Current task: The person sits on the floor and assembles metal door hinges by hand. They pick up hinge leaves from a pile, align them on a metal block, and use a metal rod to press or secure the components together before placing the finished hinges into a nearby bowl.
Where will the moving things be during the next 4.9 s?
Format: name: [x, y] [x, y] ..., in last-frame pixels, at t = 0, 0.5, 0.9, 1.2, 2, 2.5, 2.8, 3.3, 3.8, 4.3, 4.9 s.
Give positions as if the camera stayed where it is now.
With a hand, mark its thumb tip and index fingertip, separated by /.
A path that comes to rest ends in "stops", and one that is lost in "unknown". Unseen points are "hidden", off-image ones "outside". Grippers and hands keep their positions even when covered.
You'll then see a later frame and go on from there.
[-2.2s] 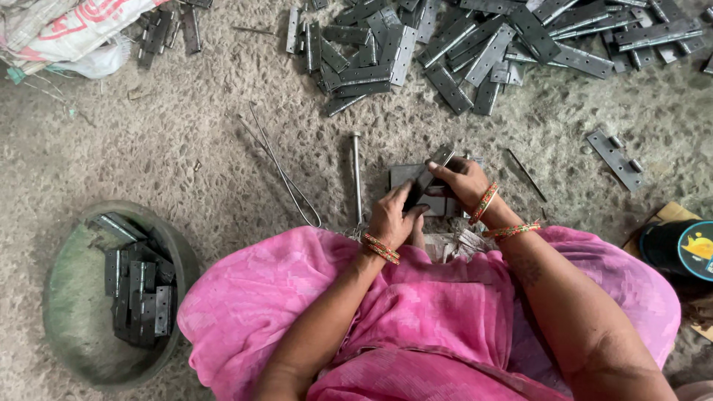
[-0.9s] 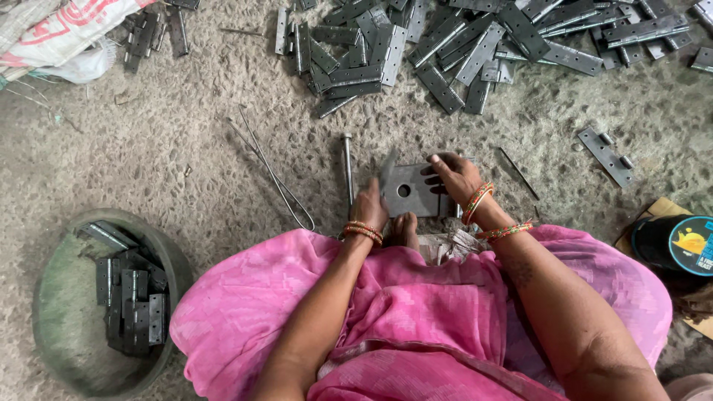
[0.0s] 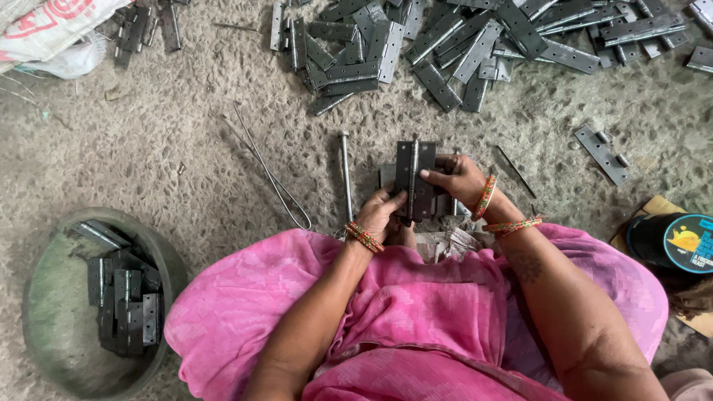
dark steel door hinge: [414, 180] [446, 178] stops
dark steel door hinge: [437, 86] [437, 86] [437, 86] [437, 86] [446, 94] [429, 107] [420, 119] [390, 144] [385, 167] [420, 158] [436, 157]
left hand: [403, 192]/[411, 188] [425, 206]/[426, 187] [421, 203]/[423, 189] [413, 193]/[416, 185] [439, 82]/[450, 61] [422, 123]/[414, 98] [414, 131]/[407, 113] [384, 139]/[381, 118] [378, 156]/[372, 143] [392, 166]/[400, 165] [432, 189]/[421, 164]
right hand: [423, 175]/[418, 169] [451, 170]/[455, 164] [459, 169]/[467, 150] [460, 155]/[462, 142] [467, 141]/[461, 128] [463, 144]/[458, 132] [466, 141]/[461, 130] [468, 138]/[463, 127] [453, 151]/[451, 140] [423, 164]/[420, 138] [433, 154]/[432, 150]

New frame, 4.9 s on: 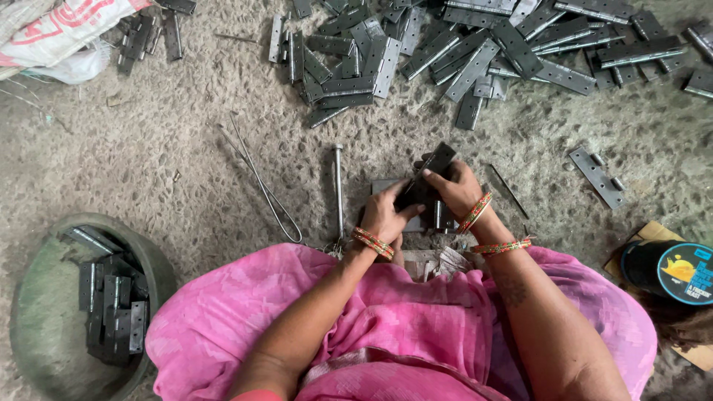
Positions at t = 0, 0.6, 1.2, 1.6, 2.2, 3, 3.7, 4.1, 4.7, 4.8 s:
dark steel door hinge: [427, 176] [424, 178] [437, 198] [431, 202] [426, 206] [426, 206] [426, 206] hidden hidden hidden
dark steel door hinge: [346, 99] [346, 99] [346, 99] [346, 99] [346, 99] [351, 111] [401, 189] [432, 203] [421, 202] [421, 202]
left hand: [422, 208]/[412, 182] [401, 197]/[411, 194] [438, 237]/[439, 212] [424, 215]/[424, 198] [375, 146]/[371, 133] [371, 127]/[377, 107] [407, 166]/[412, 155] [428, 190]/[421, 165] [340, 132]/[342, 111] [334, 129]/[336, 108]
right hand: [424, 173]/[425, 168] [433, 171]/[429, 160] [449, 190]/[460, 163] [443, 199]/[448, 167] [439, 203]/[446, 168] [439, 205]/[447, 170] [451, 188]/[454, 159] [449, 188]/[448, 165] [445, 191]/[448, 170] [445, 192]/[448, 171]

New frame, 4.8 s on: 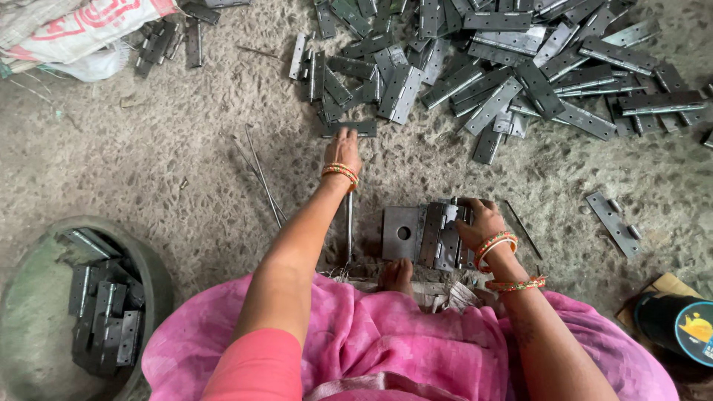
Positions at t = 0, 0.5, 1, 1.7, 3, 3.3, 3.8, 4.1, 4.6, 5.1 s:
dark steel door hinge: [350, 129] [351, 131] [359, 142] [389, 212] [347, 187] [386, 219] [453, 246] [453, 269] [434, 288] [413, 270]
left hand: [351, 150]/[355, 130] [357, 126]/[362, 115] [360, 145]/[361, 133] [400, 203]/[395, 189] [376, 185]/[356, 173] [388, 222]/[380, 209] [436, 259]/[428, 244] [438, 265]/[436, 248] [424, 258]/[432, 252] [411, 246]/[411, 242]
right hand: [458, 222]/[462, 201] [459, 223]/[464, 202] [459, 219]/[463, 200] [469, 214]/[473, 194] [480, 235]/[482, 214] [479, 237]/[479, 216] [444, 234]/[441, 233] [453, 245]/[452, 234] [456, 261]/[448, 253] [493, 243]/[490, 233]

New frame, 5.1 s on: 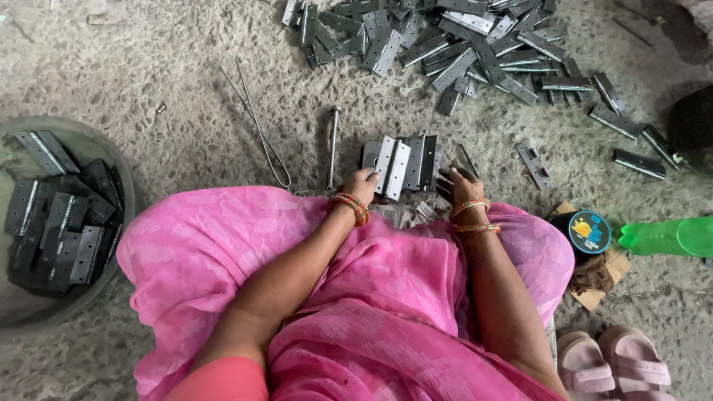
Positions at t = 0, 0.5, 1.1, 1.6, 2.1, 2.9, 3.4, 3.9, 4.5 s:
dark steel door hinge: [392, 168] [404, 164] [411, 164] [431, 167] [432, 168] [419, 167] [385, 178] [257, 117] [86, 210]
left hand: [384, 167]/[383, 167] [404, 180]/[407, 173] [410, 167]/[385, 154] [431, 177]/[413, 161] [436, 171]/[424, 148] [410, 179]/[410, 166] [394, 209]/[395, 183] [266, 148]/[275, 135] [139, 135]/[142, 128]
right hand: [450, 160]/[446, 157] [442, 140]/[444, 147] [420, 154]/[430, 168] [430, 152]/[442, 176] [436, 151]/[434, 168] [417, 151]/[419, 145] [379, 176]/[402, 156] [304, 154]/[313, 111] [399, 190]/[399, 182]

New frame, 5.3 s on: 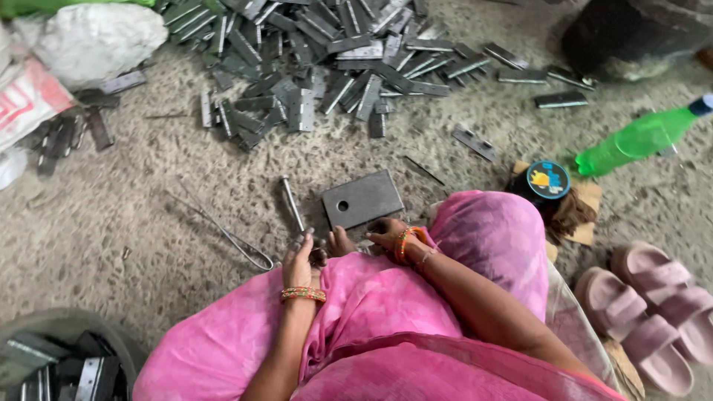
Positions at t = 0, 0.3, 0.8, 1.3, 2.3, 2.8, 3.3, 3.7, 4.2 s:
long bent wire tool: [226, 233] [226, 233] [226, 233] [226, 233] [214, 220] [216, 199] [292, 93] [299, 20] [282, 72]
left hand: [307, 236]/[312, 232] [302, 230]/[308, 234] [311, 237]/[318, 239] [310, 219]/[313, 218] [244, 238]/[233, 247] [251, 213]/[228, 211] [297, 142]/[282, 117] [296, 38]/[290, 27] [275, 104]/[272, 86]
right hand: [363, 234]/[368, 226] [363, 235]/[366, 228] [359, 235]/[364, 228] [365, 222]/[365, 219] [385, 183]/[379, 177] [420, 134]/[419, 131] [418, 129]/[417, 124] [404, 133]/[402, 128] [397, 136]/[395, 132]

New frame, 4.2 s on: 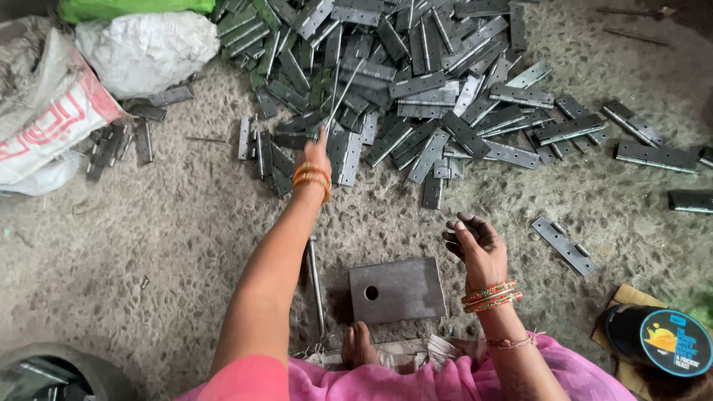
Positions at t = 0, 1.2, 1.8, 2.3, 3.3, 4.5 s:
long bent wire tool: [333, 109] [431, 116] [340, 208] [458, 204] [326, 218] [350, 223]
cluster of loose steel hinges: [410, 102] [406, 148] [389, 184] [391, 192] [383, 196] [381, 197]
left hand: [319, 147]/[320, 124] [400, 167]/[409, 131] [298, 279]/[310, 240] [401, 248]/[423, 216] [279, 276]/[289, 241] [308, 282]/[309, 249]
right hand: [462, 225]/[461, 215] [482, 221]/[485, 210] [493, 217]/[497, 207] [586, 235]/[574, 221] [576, 227]/[561, 214] [562, 224]/[546, 212]

